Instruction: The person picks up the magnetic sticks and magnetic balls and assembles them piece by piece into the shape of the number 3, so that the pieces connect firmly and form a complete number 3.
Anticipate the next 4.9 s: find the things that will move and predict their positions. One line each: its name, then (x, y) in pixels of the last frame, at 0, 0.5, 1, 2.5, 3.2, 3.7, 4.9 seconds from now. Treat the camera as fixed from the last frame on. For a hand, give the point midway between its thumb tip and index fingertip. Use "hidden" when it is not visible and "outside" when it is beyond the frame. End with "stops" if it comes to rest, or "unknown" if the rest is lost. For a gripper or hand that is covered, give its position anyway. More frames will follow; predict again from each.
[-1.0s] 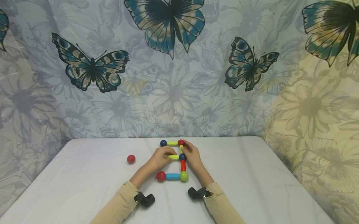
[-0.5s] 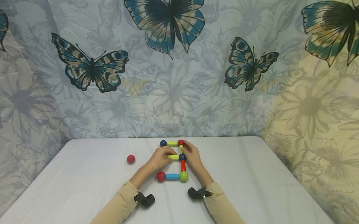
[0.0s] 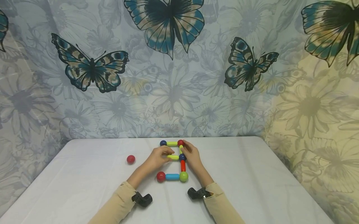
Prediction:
red magnetic ball: (131, 160) (131, 160) (131, 160) (132, 156) (145, 157) (151, 157) (163, 157)
left hand: (177, 157) (168, 153) (151, 151) (141, 157) (152, 157) (159, 157) (170, 157)

